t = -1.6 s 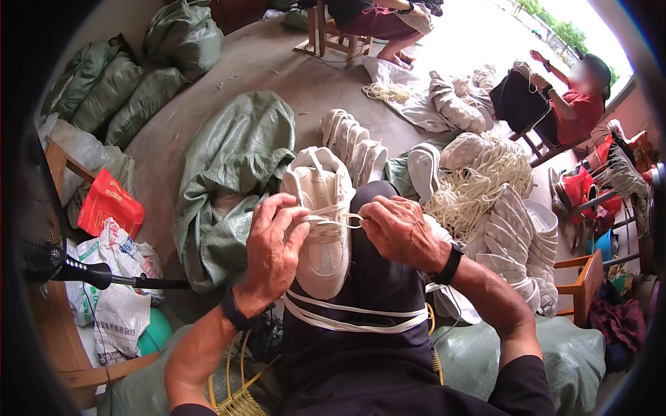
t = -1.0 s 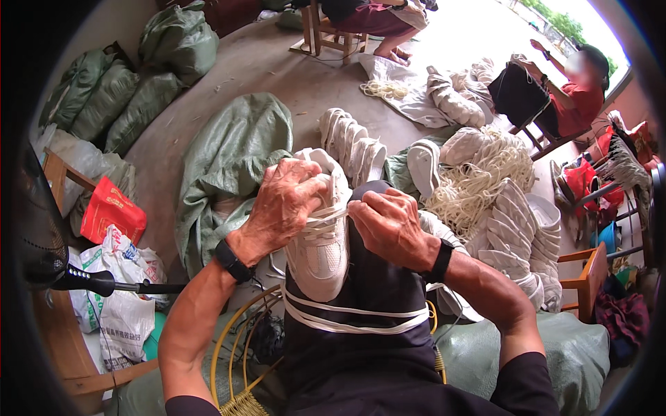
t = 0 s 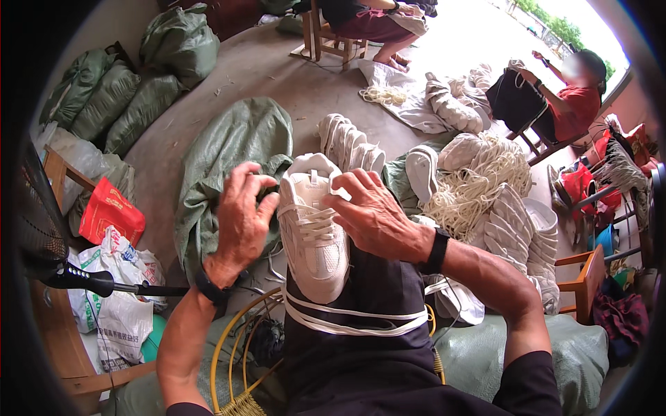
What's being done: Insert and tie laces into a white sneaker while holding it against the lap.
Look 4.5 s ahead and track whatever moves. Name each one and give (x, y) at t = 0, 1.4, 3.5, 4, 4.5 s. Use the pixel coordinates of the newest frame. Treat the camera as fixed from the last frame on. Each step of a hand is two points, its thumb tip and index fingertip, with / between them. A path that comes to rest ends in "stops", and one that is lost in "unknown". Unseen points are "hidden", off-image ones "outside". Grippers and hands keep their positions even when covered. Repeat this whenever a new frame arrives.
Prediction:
white sneaker: (314, 229) outside (318, 234) (323, 246) (321, 263)
white flat shoelace: (315, 219) outside hidden (301, 146) (278, 234)

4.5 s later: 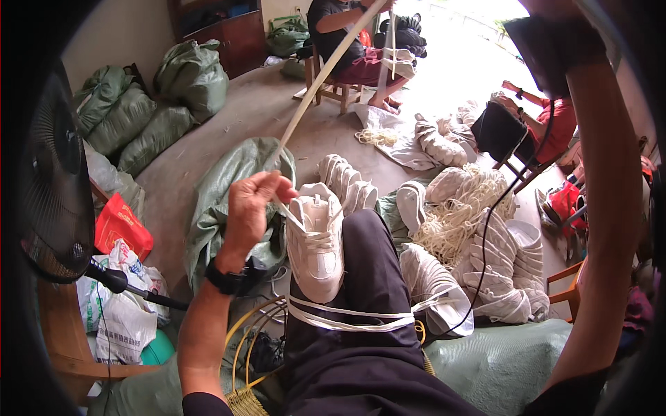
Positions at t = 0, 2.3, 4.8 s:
white flat shoelace: (295, 218) (336, 179) (318, 230)
left hand: (282, 172)/(291, 188) (334, 198)/(336, 203) (209, 217)/(225, 220)

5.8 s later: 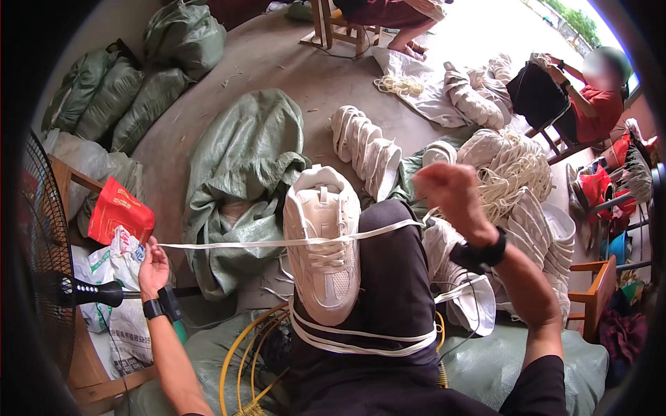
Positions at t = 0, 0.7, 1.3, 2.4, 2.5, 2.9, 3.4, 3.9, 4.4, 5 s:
white flat shoelace: (317, 241) (318, 242) (308, 243) (315, 250) (314, 251) (316, 250) (319, 244) (322, 242) (328, 250) (328, 251)
left hand: (144, 244)/(150, 236) (161, 231)/(173, 247) (257, 254)/(279, 282) (271, 289)/(287, 320) (283, 293)/(297, 320) (306, 278)/(308, 274) (297, 250)/(296, 254) (300, 241)/(297, 242) (303, 259)/(299, 247) (318, 222)/(316, 224)
right hand: (420, 180)/(416, 181) (359, 238)/(363, 236) (331, 255)/(323, 214) (318, 296)/(311, 285) (322, 294)/(322, 291) (328, 273)/(332, 268) (351, 251)/(336, 230) (355, 251)/(340, 227) (359, 243)/(365, 230) (345, 236)/(350, 233)

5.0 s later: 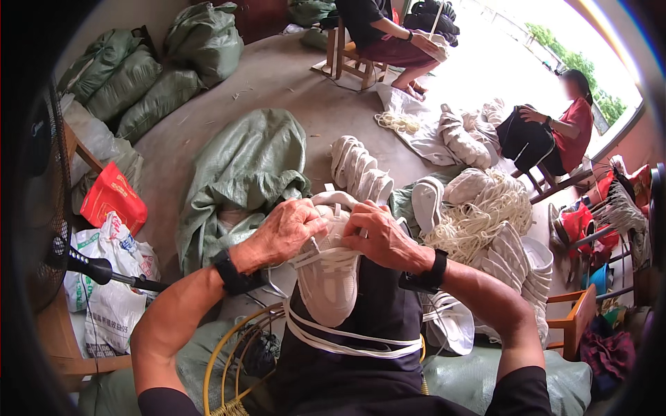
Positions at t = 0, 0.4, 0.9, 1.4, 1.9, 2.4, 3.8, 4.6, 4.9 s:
left hand: (325, 227)/(321, 229) (318, 235)/(313, 232) (316, 239)/(311, 235) (335, 209)/(330, 210) (334, 212)/(335, 210) (327, 204)/(329, 206) (326, 239)/(323, 237) (308, 242)/(311, 242) (322, 233)/(324, 227)
right hand: (346, 242)/(350, 241) (348, 244)/(353, 241) (350, 233)/(354, 235) (353, 231)/(355, 231) (361, 241)/(364, 241) (349, 243)/(350, 238) (327, 152)/(325, 154) (334, 224)/(339, 225) (342, 237)/(343, 231)

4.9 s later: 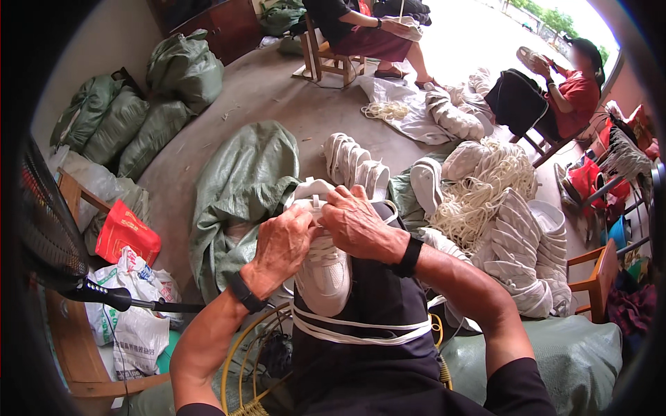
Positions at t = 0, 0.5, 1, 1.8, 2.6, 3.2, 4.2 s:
left hand: (311, 229)/(311, 223) (315, 229)/(312, 227) (308, 232)/(305, 230) (302, 224)/(302, 222) (298, 226)/(292, 213) (295, 244)/(300, 245) (295, 243)/(293, 242)
right hand: (332, 229)/(332, 224) (324, 224)/(332, 224) (334, 218)/(334, 211) (409, 181)/(409, 178) (349, 227)/(341, 213) (342, 219)/(342, 214) (344, 226)/(348, 223)

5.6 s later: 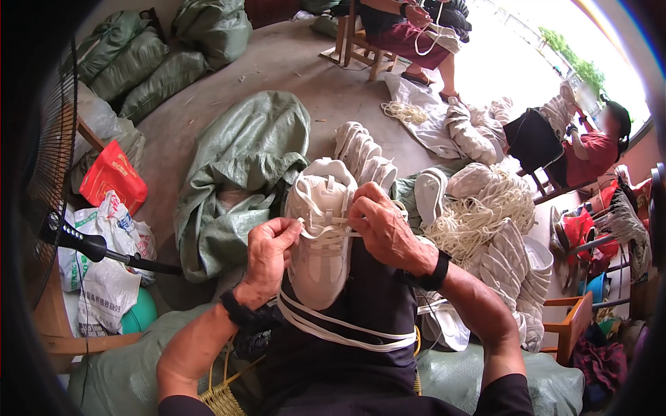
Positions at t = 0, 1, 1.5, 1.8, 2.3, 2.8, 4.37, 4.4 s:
white flat shoelace: (325, 230) (327, 227) (329, 218) (321, 215) (324, 216) (325, 227) (331, 220) (329, 219)
left hand: (296, 223)/(299, 232) (315, 209)/(319, 195) (269, 190)/(262, 190) (134, 158)/(132, 155) (247, 177)/(251, 165) (305, 219)/(305, 212) (311, 223)/(308, 219) (311, 222)/(308, 218)
right hand: (355, 221)/(361, 219) (347, 241)/(355, 235) (375, 214)/(376, 215) (361, 232)/(359, 224) (352, 219)/(356, 205) (343, 223)/(349, 211) (365, 215)/(371, 221) (364, 212)/(371, 218)

